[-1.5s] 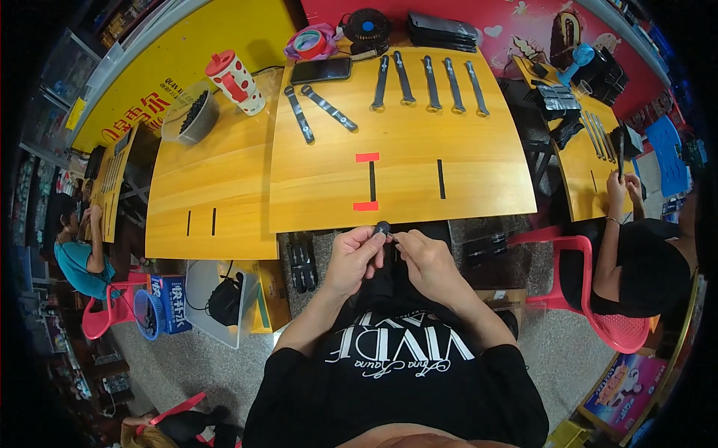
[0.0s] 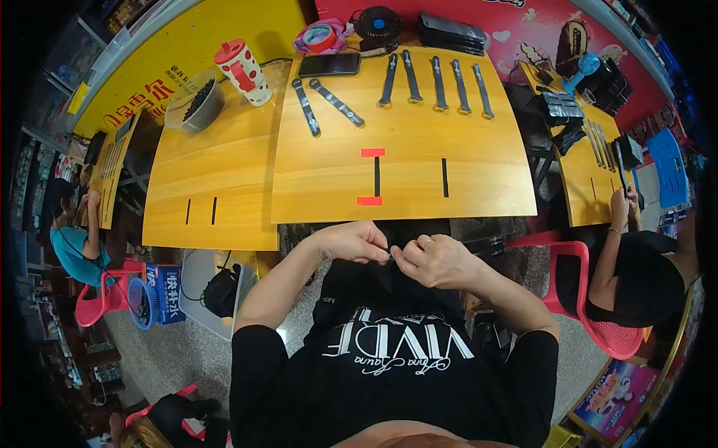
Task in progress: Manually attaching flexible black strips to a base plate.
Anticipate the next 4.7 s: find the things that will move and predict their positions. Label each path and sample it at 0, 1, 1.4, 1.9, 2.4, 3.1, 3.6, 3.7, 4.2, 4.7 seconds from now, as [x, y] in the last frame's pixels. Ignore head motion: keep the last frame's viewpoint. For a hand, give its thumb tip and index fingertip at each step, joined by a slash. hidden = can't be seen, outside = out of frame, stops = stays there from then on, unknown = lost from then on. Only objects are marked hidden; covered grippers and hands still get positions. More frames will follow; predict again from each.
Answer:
stack of black logo straps: [392, 255] [382, 192] [401, 199] [396, 304] [315, 275] [379, 190] [370, 170] [375, 168] [334, 237] [368, 262]
black logo strap: hidden hidden hidden [449, 305] [611, 173] [506, 170] stops
small thin screwdriver: hidden [389, 253] hidden hidden hidden hidden hidden hidden hidden [390, 229]
left hand: [388, 258]/[383, 264] [379, 262]/[371, 263] [380, 271]/[376, 272] [329, 319]/[320, 314] [279, 319]/[270, 317] [350, 247]/[346, 252] [392, 226]/[379, 218] [392, 224]/[377, 201] [372, 237]/[368, 234] [376, 223]/[384, 224]
right hand: [418, 263]/[398, 249] [405, 264]/[390, 255] [389, 281]/[402, 271] [501, 301]/[506, 303] [650, 207]/[645, 212] [495, 214]/[504, 213] [394, 242]/[396, 232] [391, 240]/[393, 231] [403, 254]/[407, 253] [405, 243]/[398, 224]

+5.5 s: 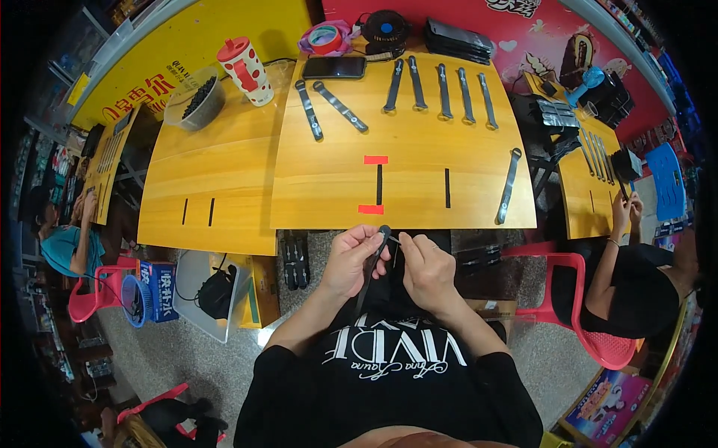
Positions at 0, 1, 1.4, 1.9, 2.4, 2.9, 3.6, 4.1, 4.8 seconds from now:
stack of black logo straps: [369, 272] [385, 264] [388, 265] [390, 272] [369, 250] [347, 227] [371, 216] [376, 302] [216, 238]
black logo strap: hidden hidden hidden hidden hidden hidden hidden [397, 330] [441, 294]
left hand: [378, 234]/[385, 236] [388, 240]/[394, 247] [391, 248]/[395, 258] [386, 273]/[378, 279] [378, 290]/[378, 291] [384, 274]/[375, 268] [374, 273]/[371, 274] [371, 346]/[349, 330] [204, 256]/[213, 267]
right hand: [408, 261]/[404, 234] [409, 248]/[408, 228] [412, 248]/[408, 229] [415, 266]/[404, 254] [409, 291]/[391, 281] [403, 282]/[383, 264] [393, 287]/[401, 265] [403, 342]/[422, 330] [609, 265]/[615, 250]

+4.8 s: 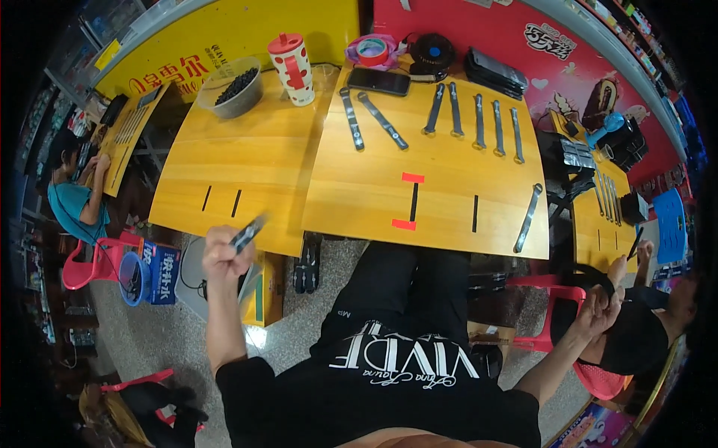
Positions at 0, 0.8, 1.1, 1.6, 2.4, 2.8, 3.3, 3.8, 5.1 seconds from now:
stack of black logo straps: [249, 232] [342, 171] stops
black logo strap: [465, 310] [508, 273] [454, 293] [422, 272] [428, 239] [419, 237] [402, 237] [412, 232] [437, 201]
small thin screwdriver: hidden hidden hidden [487, 170] [483, 177] [483, 177] [463, 161] stops
left hand: [233, 249]/[240, 261] [364, 221]/[366, 236] [444, 290]/[452, 276] [401, 277]/[405, 268] [417, 244]/[434, 218] [407, 242]/[423, 220] [388, 245]/[399, 222] [404, 238]/[415, 215] [401, 194]/[398, 181]
right hand: [610, 297]/[616, 284] [532, 283]/[534, 292] [475, 309]/[492, 303] [489, 177]/[487, 174] [459, 266]/[448, 258] [482, 210]/[482, 209] [471, 169]/[472, 167] [459, 236]/[449, 236] [482, 210]/[483, 205]

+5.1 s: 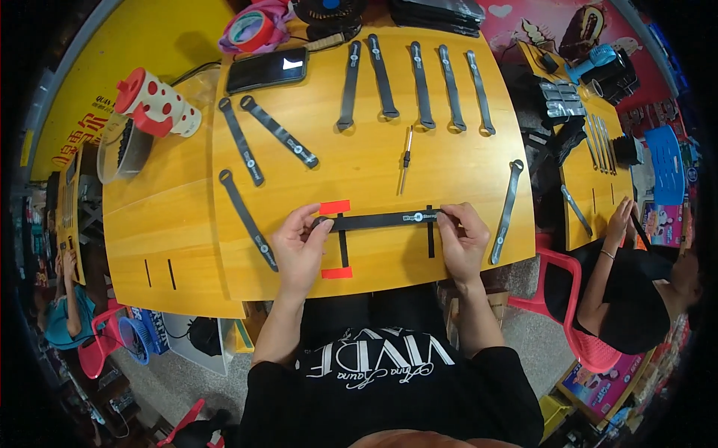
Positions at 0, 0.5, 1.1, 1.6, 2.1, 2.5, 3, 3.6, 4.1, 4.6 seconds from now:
left hand: [329, 223]/[321, 205] [323, 225]/[318, 210] [324, 225]/[320, 216] [323, 223]/[318, 214] [329, 222]/[325, 217] [329, 219]/[325, 217] [332, 219]/[326, 218] [337, 241]/[340, 222] [346, 238]/[348, 218] [370, 266]/[374, 252]
right hand: [443, 216]/[443, 211] [443, 214]/[445, 209] [444, 213]/[446, 209] [441, 212]/[442, 207] [445, 212]/[445, 207] [446, 211]/[446, 207] [445, 211]/[446, 209] [446, 207]/[445, 205] [410, 236]/[422, 211] [495, 247]/[503, 250]

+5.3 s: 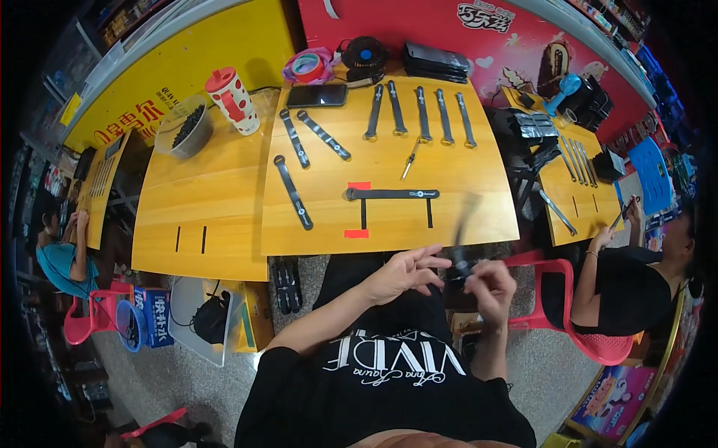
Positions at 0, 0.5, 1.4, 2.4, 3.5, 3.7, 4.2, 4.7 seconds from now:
black logo strap: [462, 235] [401, 239] [393, 195] stops
left hand: [432, 271]/[441, 250] [367, 236]/[369, 230] [344, 211]/[341, 205] [343, 211]/[341, 206] unknown
right hand: [473, 277]/[479, 275] [457, 249]/[457, 247] [442, 209]/[444, 208] stops

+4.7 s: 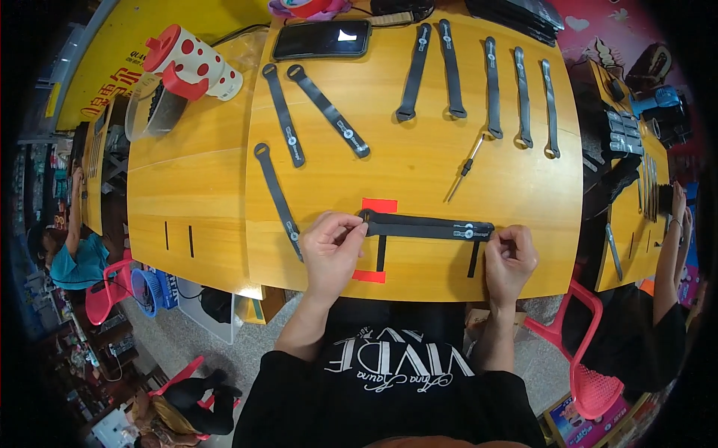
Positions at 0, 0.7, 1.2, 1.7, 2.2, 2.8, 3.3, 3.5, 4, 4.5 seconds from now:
black logo strap: [426, 231] [425, 232] [427, 231] [431, 228] [501, 232] [512, 250] [520, 263] [434, 318] [431, 302] [430, 269]
left hand: [362, 226]/[361, 222] [361, 235]/[361, 226] [364, 234]/[368, 231] [345, 230]/[356, 199] [362, 239]/[373, 222] [360, 231]/[384, 218] [377, 250]/[395, 235] [431, 323]/[435, 314] [388, 283]/[388, 287] [364, 257]/[367, 251]
right hand: [497, 234]/[501, 241] [496, 236]/[500, 242] [495, 237]/[498, 236] [383, 228]/[381, 222] [552, 238]/[553, 234] [509, 275]/[513, 271] [518, 268]/[519, 265] [454, 318]/[457, 312] [473, 309]/[474, 300] [496, 275]/[500, 264]

